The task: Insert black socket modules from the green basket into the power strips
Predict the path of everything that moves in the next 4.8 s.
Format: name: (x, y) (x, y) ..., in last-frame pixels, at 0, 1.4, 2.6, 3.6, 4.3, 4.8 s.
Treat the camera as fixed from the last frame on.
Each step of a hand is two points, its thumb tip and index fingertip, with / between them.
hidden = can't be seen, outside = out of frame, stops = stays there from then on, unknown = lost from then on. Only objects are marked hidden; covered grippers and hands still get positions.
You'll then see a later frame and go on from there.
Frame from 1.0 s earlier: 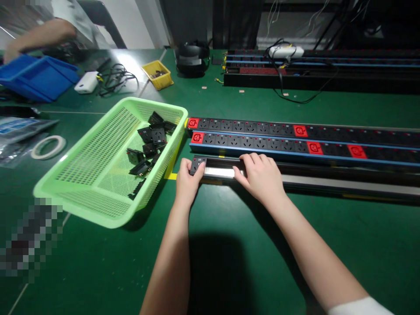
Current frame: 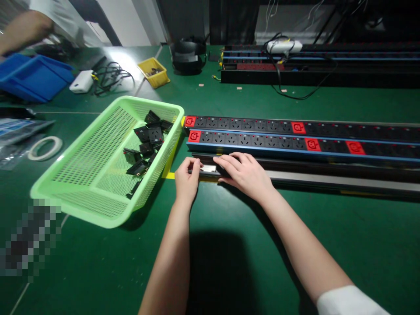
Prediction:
black socket module: (134, 189) (134, 189) (189, 156) (191, 162) (189, 164) (194, 164)
left hand: (199, 161)/(201, 167) (155, 174)/(152, 167) (207, 166)/(189, 146) (197, 162)/(189, 150) (180, 154)/(190, 157) (189, 156)/(188, 154)
right hand: (222, 179)/(214, 159) (221, 177)/(218, 166) (221, 178)/(217, 164) (221, 178)/(222, 167) (227, 177)/(225, 162) (234, 177)/(231, 160)

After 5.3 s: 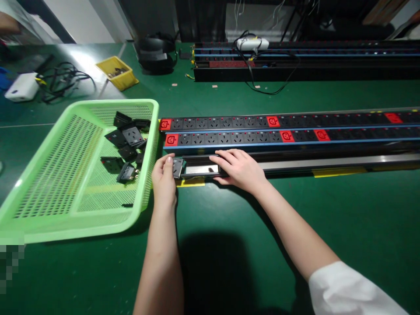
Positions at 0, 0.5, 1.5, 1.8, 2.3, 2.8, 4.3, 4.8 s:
black socket module: (177, 167) (178, 167) (181, 166) (181, 167) (181, 167) (187, 166) (214, 162) hidden
left hand: (171, 157)/(174, 155) (170, 156)/(174, 156) (174, 158)/(177, 152) (184, 161)/(177, 150) (186, 162)/(174, 150) (195, 162)/(180, 159) (175, 155)/(183, 156) (117, 171)/(114, 163)
right hand: (218, 175)/(210, 158) (217, 177)/(213, 155) (216, 177)/(215, 157) (216, 177)/(215, 157) (216, 177)/(215, 157) (217, 176)/(215, 157) (214, 178)/(201, 160) (215, 178)/(213, 168)

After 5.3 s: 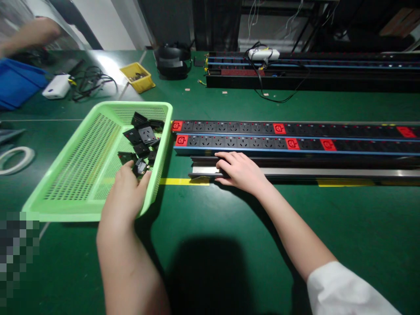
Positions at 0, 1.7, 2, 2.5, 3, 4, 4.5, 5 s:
black socket module: (140, 166) hidden hidden (145, 173) (157, 170) (179, 165) (182, 168) (185, 166)

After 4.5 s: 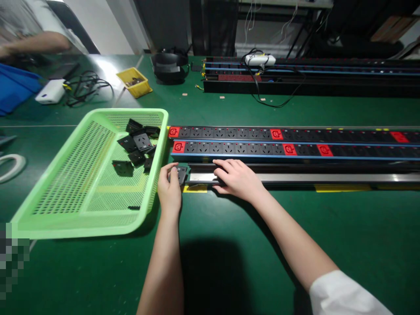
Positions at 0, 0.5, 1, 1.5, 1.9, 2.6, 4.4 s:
black socket module: (180, 175) (183, 173) (183, 172) (185, 172) (192, 174) (213, 174) hidden
left hand: (174, 168)/(177, 164) (177, 166)/(179, 161) (176, 166)/(177, 162) (180, 167)/(181, 159) (195, 170)/(188, 169) (201, 170)/(203, 174) (153, 137)/(131, 125)
right hand: (216, 185)/(218, 176) (217, 184)/(219, 177) (217, 183)/(220, 179) (216, 185)/(214, 162) (216, 185)/(214, 165) (215, 187)/(205, 167) (213, 185)/(213, 177)

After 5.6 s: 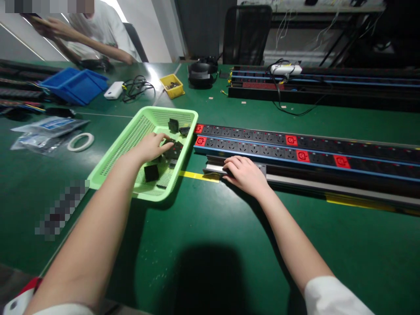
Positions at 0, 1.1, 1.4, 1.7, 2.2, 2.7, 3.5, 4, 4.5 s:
black socket module: (168, 149) (171, 165) (135, 157) (212, 185) (201, 163) (201, 164) (203, 165) (207, 166) (223, 168)
left hand: (173, 145)/(170, 141) (173, 172)/(171, 161) (154, 153)/(122, 146) (223, 188)/(209, 169) (198, 156)/(198, 150) (197, 157)/(199, 154) (201, 158)/(202, 152) (212, 162)/(206, 157) (217, 163)/(215, 172)
right hand: (225, 177)/(225, 169) (226, 177)/(224, 170) (225, 177)/(224, 169) (226, 176)/(224, 170) (226, 176)/(225, 165) (224, 178)/(227, 157) stops

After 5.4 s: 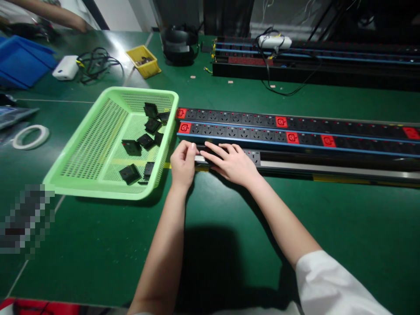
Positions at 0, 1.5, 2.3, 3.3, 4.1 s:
black socket module: (130, 174) hidden (120, 131) (188, 153) (187, 153)
left hand: (194, 143)/(196, 154) (154, 172)/(151, 162) (110, 144)/(129, 113) (182, 147)/(183, 144) (181, 146)/(185, 143)
right hand: (215, 167)/(203, 152) (214, 167)/(213, 157) stops

